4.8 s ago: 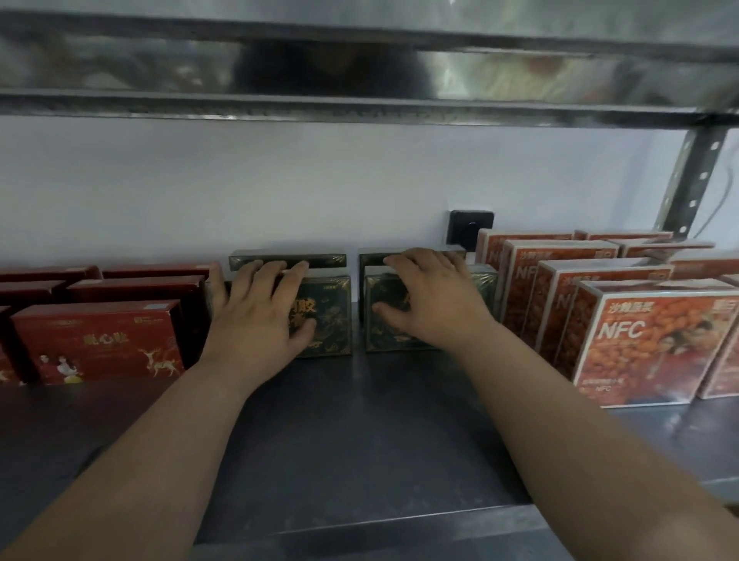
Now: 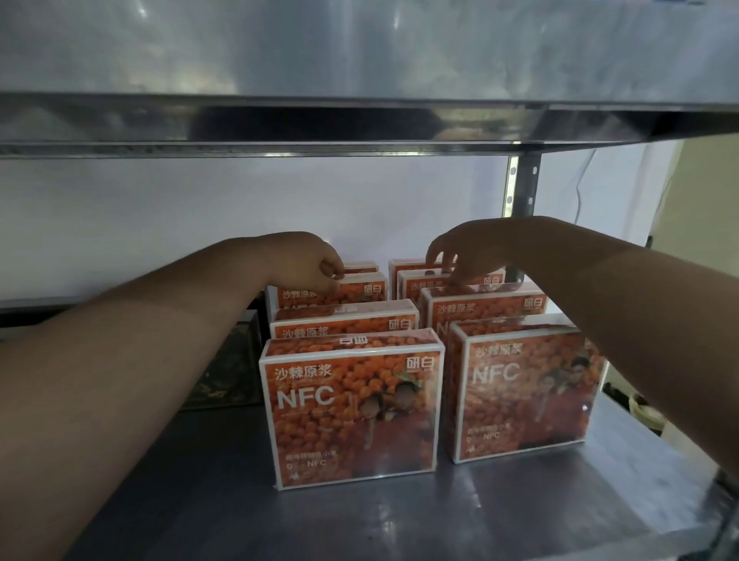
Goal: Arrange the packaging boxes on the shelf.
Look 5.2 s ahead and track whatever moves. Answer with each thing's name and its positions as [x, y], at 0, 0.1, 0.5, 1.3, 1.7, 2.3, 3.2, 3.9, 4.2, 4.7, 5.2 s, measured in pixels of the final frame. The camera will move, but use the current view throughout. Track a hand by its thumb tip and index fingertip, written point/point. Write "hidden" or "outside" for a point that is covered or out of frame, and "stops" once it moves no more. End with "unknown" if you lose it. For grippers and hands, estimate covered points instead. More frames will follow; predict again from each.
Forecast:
orange NFC juice box: [354, 411] [354, 411] [354, 411] [354, 411] [354, 411] [354, 411] [354, 411] [354, 411] [354, 411] [340, 398] [333, 399]
orange NFC juice box: [344, 323] [344, 323] [344, 323] [338, 319] [338, 314] [337, 315] [361, 327] stops
orange NFC juice box: [483, 308] [483, 308] [483, 308] [465, 302] [466, 302] [469, 303] [484, 307] stops
orange NFC juice box: [329, 293] [346, 285] stops
left hand: [342, 286]/[344, 268] [345, 277]/[350, 258] [386, 291]/[383, 286] [355, 316]/[356, 295] [357, 309]/[362, 290] [353, 307]/[359, 293] [380, 275]/[381, 245] [380, 384]/[345, 294] [312, 436]/[236, 381] [282, 441]/[278, 409] [272, 435]/[274, 414]

